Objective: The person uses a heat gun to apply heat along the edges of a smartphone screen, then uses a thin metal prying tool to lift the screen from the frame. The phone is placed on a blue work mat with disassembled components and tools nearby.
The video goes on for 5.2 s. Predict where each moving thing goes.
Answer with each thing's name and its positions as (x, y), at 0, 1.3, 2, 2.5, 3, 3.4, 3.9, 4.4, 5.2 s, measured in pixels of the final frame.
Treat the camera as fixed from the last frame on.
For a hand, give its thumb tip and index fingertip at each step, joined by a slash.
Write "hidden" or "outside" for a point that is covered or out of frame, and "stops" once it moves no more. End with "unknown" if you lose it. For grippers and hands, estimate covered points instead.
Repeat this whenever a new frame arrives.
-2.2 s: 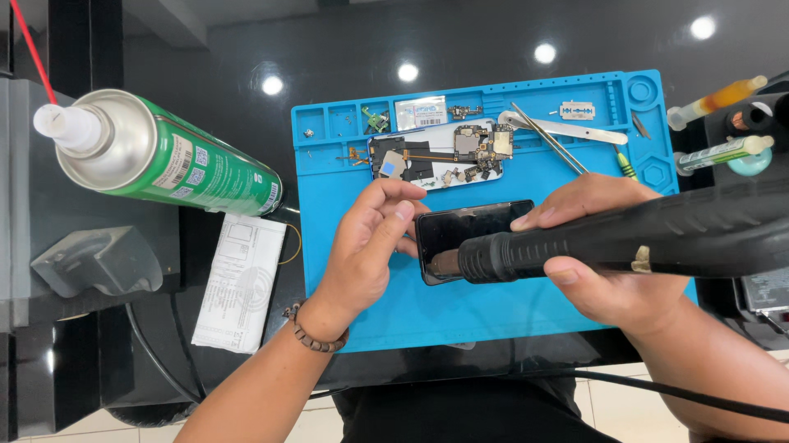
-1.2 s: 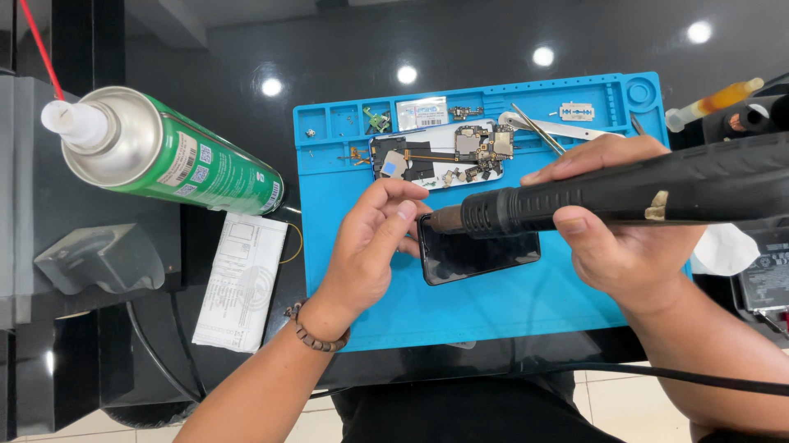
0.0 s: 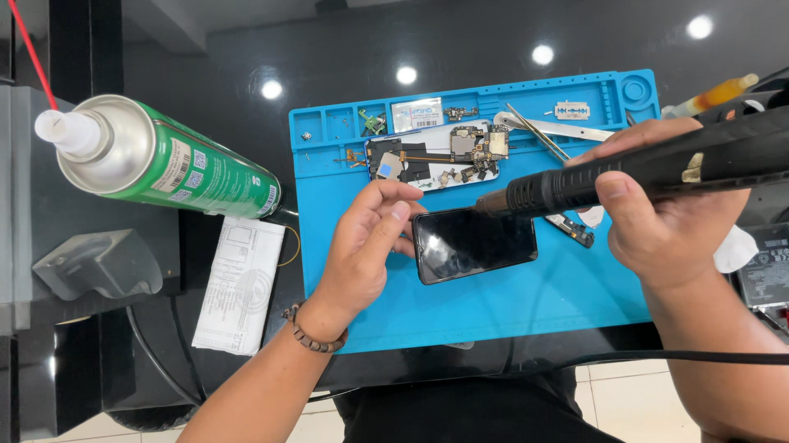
black heat gun: (660, 169) (705, 169) (712, 185) (714, 203) (714, 219) (713, 230) (708, 243) (692, 251) (659, 263)
right hand: (602, 172)/(609, 152) (663, 156)/(662, 150) (675, 170)/(669, 165) (672, 190)/(671, 180) (674, 207)/(673, 195) (672, 223)/(671, 205) (663, 238)/(662, 217) (644, 252)/(645, 222) (610, 274)/(603, 239)

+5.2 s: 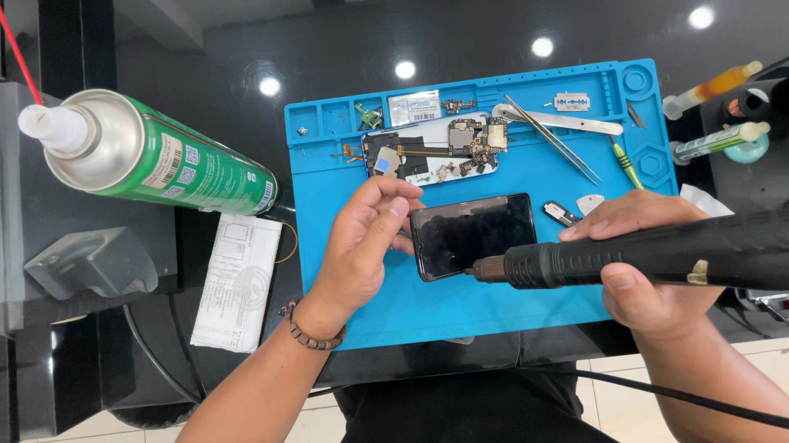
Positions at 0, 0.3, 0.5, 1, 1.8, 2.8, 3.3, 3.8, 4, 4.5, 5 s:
black heat gun: (660, 255) (643, 262) (631, 267) (617, 263) (609, 200) (658, 161) (677, 158) (671, 160) (661, 165) (627, 193) (615, 243)
left hand: (401, 205)/(419, 196) (402, 206)/(420, 197) (401, 206)/(419, 197) (401, 206)/(419, 197) (401, 206)/(419, 196) (424, 210)/(426, 197) (427, 211)/(425, 192) (419, 208)/(425, 190) (409, 202)/(424, 190) (390, 201)/(424, 190) (389, 201)/(423, 190)
right hand: (609, 267)/(602, 232) (589, 277)/(582, 239) (574, 284)/(567, 245) (557, 281)/(553, 235) (547, 215)/(552, 169) (602, 161)/(610, 142) (623, 157)/(633, 137) (614, 164)/(624, 140) (610, 171)/(610, 146) (574, 213)/(572, 170) (558, 268)/(554, 225)

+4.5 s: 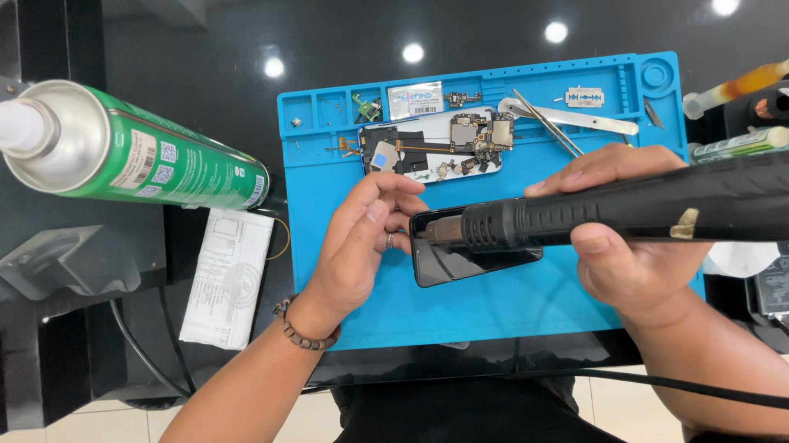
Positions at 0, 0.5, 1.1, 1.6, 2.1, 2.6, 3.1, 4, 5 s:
black heat gun: (641, 209) (625, 264) (648, 257) (664, 252) (678, 259) (683, 260) (660, 285) (661, 280) (683, 264)
right hand: (581, 229)/(581, 178) (560, 288)/(557, 239) (580, 272)/(577, 236) (594, 261)/(592, 230) (608, 264)/(601, 237) (614, 262)/(612, 236) (608, 302)/(591, 254) (600, 288)/(589, 249) (619, 266)/(615, 236)

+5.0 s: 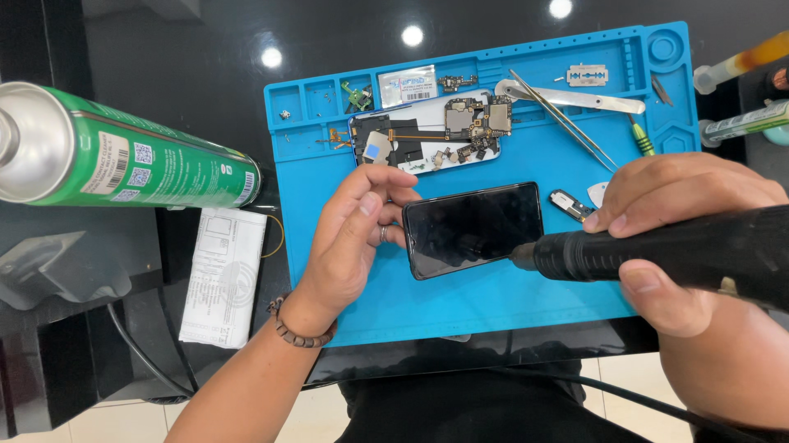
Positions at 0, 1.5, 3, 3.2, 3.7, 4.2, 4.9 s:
black heat gun: (690, 252) (641, 271) (685, 187) (694, 180) (707, 170) (708, 163) (708, 162)
right hand: (621, 256)/(617, 224) (575, 307)/(558, 237) (641, 187)/(648, 148) (643, 177)/(655, 139) (652, 160)/(671, 128) (641, 150)/(671, 126) (644, 149)/(674, 124)

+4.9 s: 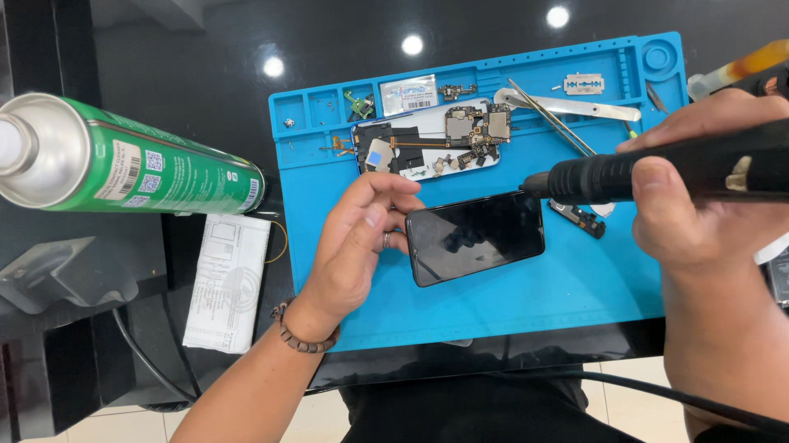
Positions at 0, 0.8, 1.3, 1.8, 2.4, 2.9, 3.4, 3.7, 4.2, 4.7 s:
black heat gun: (700, 169) (654, 196) (645, 226) (638, 265) (654, 260) (660, 257) (667, 249) (674, 246) (673, 243) (677, 238)
right hand: (638, 156)/(667, 132) (591, 214)/(604, 159) (582, 247)/(582, 194) (564, 289)/(558, 241) (576, 274)/(573, 236) (584, 267)/(586, 236) (593, 262)/(593, 227) (593, 256)/(596, 224) (591, 248)/(596, 221) (597, 242)/(603, 221)

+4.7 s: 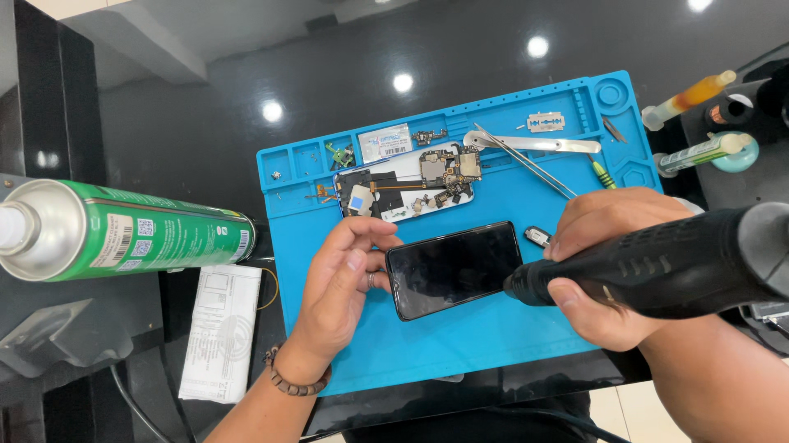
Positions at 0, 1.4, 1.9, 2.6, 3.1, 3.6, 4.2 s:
black heat gun: (619, 272) (585, 306) (584, 302) (631, 289) (639, 282) (649, 273) (664, 222)
black smartphone screen: (455, 269) (439, 273) (442, 271) (447, 273) (449, 271) (442, 272) (440, 272)
left hand: (359, 252)/(392, 233) (358, 255)/(387, 233) (358, 256)/(390, 232) (361, 253)/(392, 232) (391, 261)/(394, 234) (376, 256)/(385, 228) (368, 249)/(384, 228)
right hand: (550, 278)/(556, 258) (535, 332)/(524, 278) (530, 330)/(519, 275) (565, 297)/(558, 268) (567, 293)/(563, 267) (576, 285)/(571, 260) (603, 215)/(614, 192)

